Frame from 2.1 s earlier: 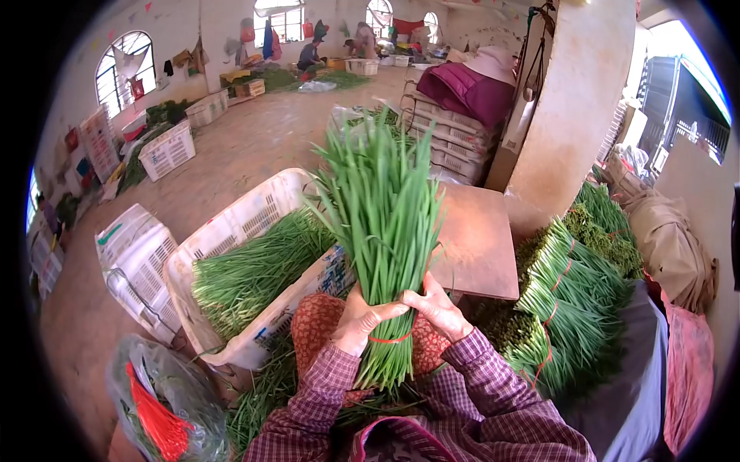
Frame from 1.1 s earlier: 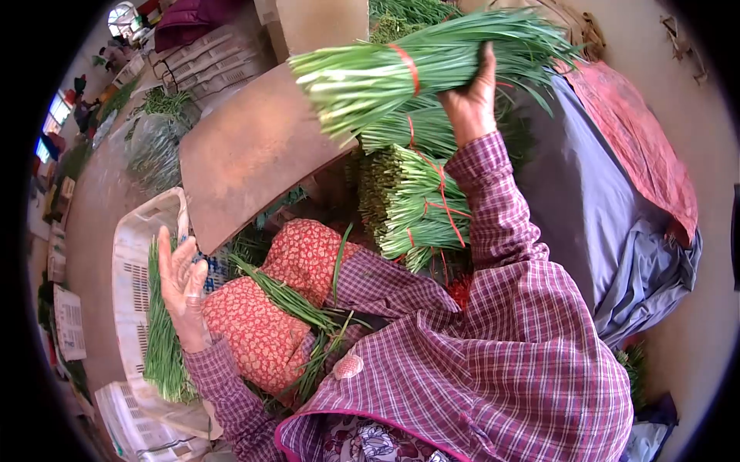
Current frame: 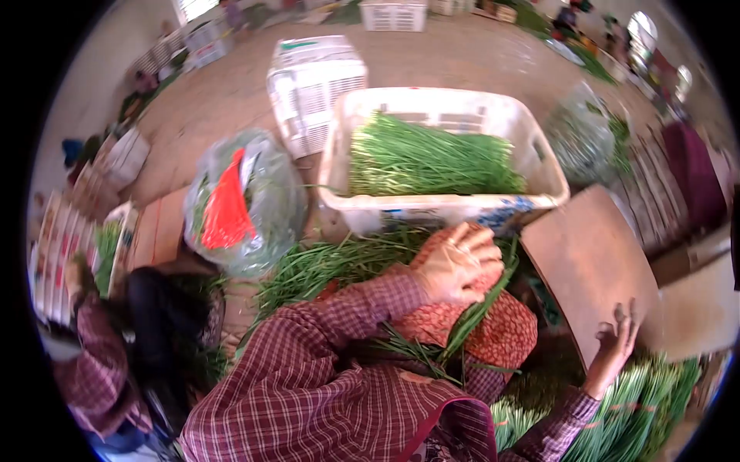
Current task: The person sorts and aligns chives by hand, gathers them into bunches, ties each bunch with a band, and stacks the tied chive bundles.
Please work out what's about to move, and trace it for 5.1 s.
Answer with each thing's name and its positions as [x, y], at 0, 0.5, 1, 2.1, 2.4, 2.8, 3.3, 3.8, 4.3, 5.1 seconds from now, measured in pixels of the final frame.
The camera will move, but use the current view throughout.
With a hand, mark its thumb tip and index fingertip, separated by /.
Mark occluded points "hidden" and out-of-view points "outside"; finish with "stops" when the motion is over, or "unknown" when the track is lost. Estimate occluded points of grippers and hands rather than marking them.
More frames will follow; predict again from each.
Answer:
untied bunch of green chives: hidden hidden hidden hidden hidden [405, 127] [408, 134] [429, 122] [426, 132] [528, 98]
left hand: [481, 296]/[501, 265] [300, 242]/[324, 204] [416, 255]/[416, 207] [363, 182]/[364, 169] [372, 188]/[367, 180] [372, 188]/[364, 178] [372, 187]/[362, 175] [389, 152]/[373, 136] [430, 127]/[425, 117] [423, 165]/[425, 140]
right hand: [629, 318]/[633, 301] [439, 189]/[445, 190] [438, 182]/[449, 193] [444, 145]/[444, 144] [394, 124]/[393, 120] [375, 110]/[392, 108] [375, 135]/[387, 122] [423, 108]/[429, 105] [416, 134]/[428, 103] [586, 56]/[581, 48]

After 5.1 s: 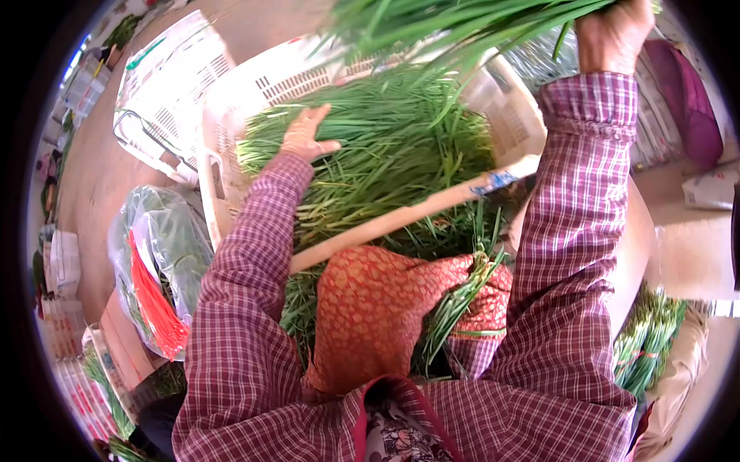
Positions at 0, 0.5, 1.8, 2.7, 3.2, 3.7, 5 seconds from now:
untied bunch of green chives: [497, 21] [505, 244] [268, 408] [215, 368] [205, 348] [216, 354] [211, 373]
left hand: [336, 144]/[327, 107] [161, 96]/[384, 28] [300, 433]/[298, 400] [250, 416]/[232, 379] [232, 392]/[210, 362] [224, 371]/[195, 343] [203, 371]/[164, 347]

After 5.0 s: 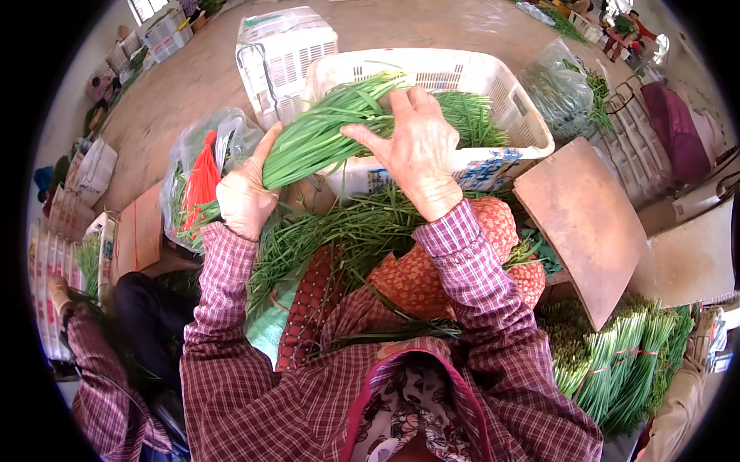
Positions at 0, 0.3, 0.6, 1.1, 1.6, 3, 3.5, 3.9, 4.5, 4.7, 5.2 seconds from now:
untied bunch of green chives: [314, 141] [313, 144] [274, 149] [290, 154] [274, 177] [291, 175] [297, 176] [280, 165] [298, 162] [289, 164] [291, 164]
left hand: [274, 178]/[276, 129] [272, 169]/[277, 123] [234, 172]/[239, 133] [237, 169]/[261, 129] [228, 184]/[255, 149] [247, 186]/[257, 149] [251, 184]/[266, 149] [242, 196]/[245, 174] [257, 197]/[254, 166] [252, 195]/[250, 167] [257, 200]/[252, 170]
right hand: [353, 127]/[388, 106] [358, 128]/[376, 121] [444, 129]/[460, 129] [376, 131]/[394, 124] [484, 172]/[490, 171] [419, 139]/[424, 136] [385, 145]/[389, 142] [447, 146]/[450, 144] [363, 146]/[378, 147] [412, 132]/[426, 138] [411, 127]/[422, 130]

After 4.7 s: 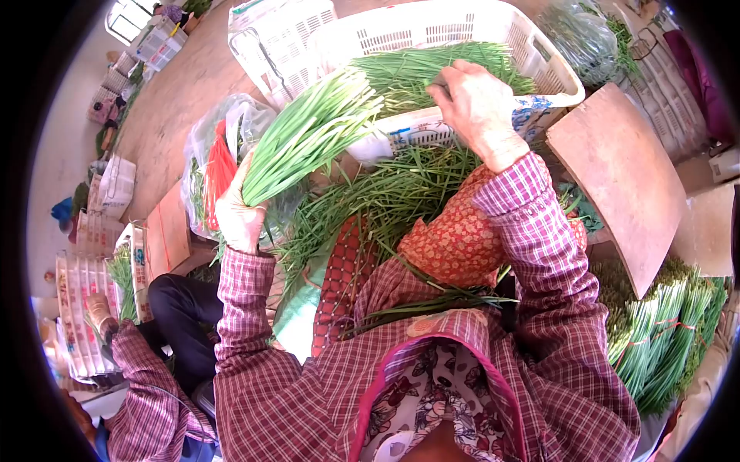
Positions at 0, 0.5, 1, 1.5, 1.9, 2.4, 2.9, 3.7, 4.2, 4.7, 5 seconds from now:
untied bunch of green chives: [295, 141] [297, 141] [308, 144] [313, 148] [298, 163] [295, 169] [292, 170] [307, 172] [292, 174] [300, 173] [300, 170]
left hand: [260, 181]/[253, 153] [267, 186]/[256, 155] [270, 187]/[270, 164] [297, 205]/[286, 172] [296, 217]/[298, 195] [299, 204]/[309, 204] [301, 216]/[308, 207] [308, 225]/[315, 216] [297, 228]/[299, 210] [307, 227]/[305, 201] [306, 226]/[304, 200]
right hand: [423, 86]/[441, 91] [421, 80]/[434, 82] [375, 106]/[381, 96] [389, 104]/[411, 99] [423, 94]/[436, 80] [409, 90]/[407, 97] [330, 94]/[335, 63] [359, 71]/[360, 57] [446, 91]/[450, 81] [376, 54]/[382, 53] [354, 90]/[372, 69]

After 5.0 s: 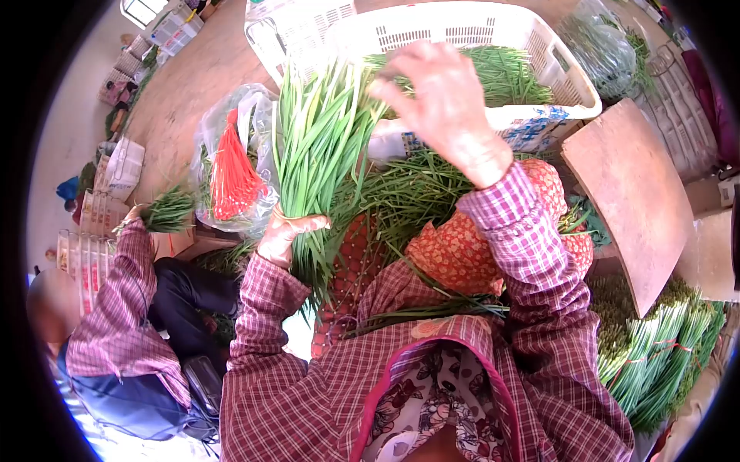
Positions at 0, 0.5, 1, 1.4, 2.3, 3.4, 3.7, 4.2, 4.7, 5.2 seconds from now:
untied bunch of green chives: [314, 167] [315, 176] [299, 178] [310, 178] [296, 172] [289, 169] [284, 171] [297, 174] [305, 175] [311, 168]
left hand: [317, 225]/[316, 198] [319, 228]/[319, 207] [309, 231]/[313, 224] [317, 233]/[317, 210] [317, 219]/[307, 197] [298, 215]/[282, 192] [304, 216]/[290, 192] [313, 229]/[302, 201] [309, 231]/[299, 205] [326, 221]/[335, 210]
right hand: [376, 93]/[395, 71] [371, 128]/[385, 126] [429, 93]/[443, 85] [374, 95]/[382, 91] [344, 137]/[352, 131] [380, 68]/[387, 65] [314, 112]/[311, 103] [321, 115]/[318, 112] [365, 36]/[362, 36] [356, 106]/[371, 72]

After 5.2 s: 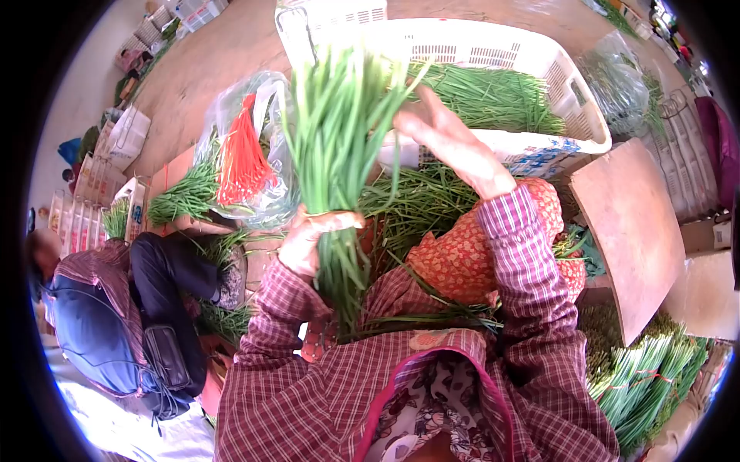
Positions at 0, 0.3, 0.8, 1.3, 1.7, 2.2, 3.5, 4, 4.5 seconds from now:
untied bunch of green chives: [335, 167] [454, 173] [484, 215] [467, 233] [463, 235] [471, 202] [386, 186] [307, 201] [303, 187]
left hand: [343, 223]/[352, 213] [466, 260]/[467, 232] [466, 189]/[459, 127] [470, 210]/[479, 147] [464, 186]/[462, 142] [464, 132]/[444, 95] [181, 104]/[194, 95] [178, 107]/[189, 92] [203, 97]/[224, 86]
right hand: [402, 117]/[410, 83] [495, 72]/[460, 65] [506, 125]/[478, 114] [479, 119]/[481, 104] [483, 141]/[490, 121] [494, 104]/[487, 93] [601, 57]/[598, 57] [275, 120]/[290, 111] [268, 120]/[275, 111]

